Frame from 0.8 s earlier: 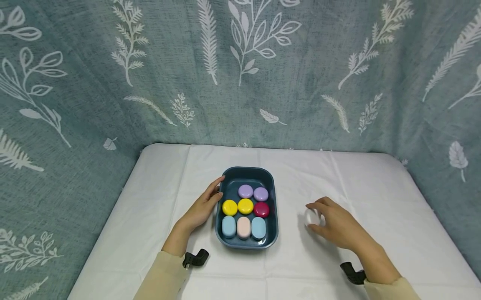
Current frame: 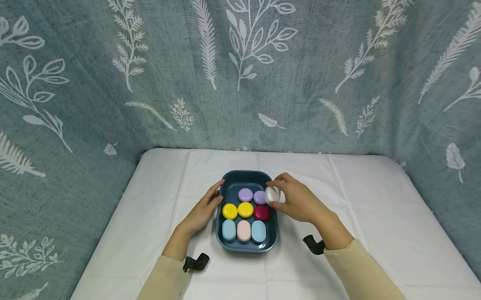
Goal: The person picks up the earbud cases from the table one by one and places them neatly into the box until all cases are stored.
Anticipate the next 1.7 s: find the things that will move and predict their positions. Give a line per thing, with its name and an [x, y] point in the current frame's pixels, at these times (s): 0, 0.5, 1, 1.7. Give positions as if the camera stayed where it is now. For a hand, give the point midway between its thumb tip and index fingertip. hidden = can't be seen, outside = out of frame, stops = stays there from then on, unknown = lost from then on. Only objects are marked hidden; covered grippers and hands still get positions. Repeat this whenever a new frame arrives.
white earbud case: [272, 195] [253, 192] [242, 194] [234, 197]
right hand: [273, 193] [254, 190] [245, 191] [237, 195]

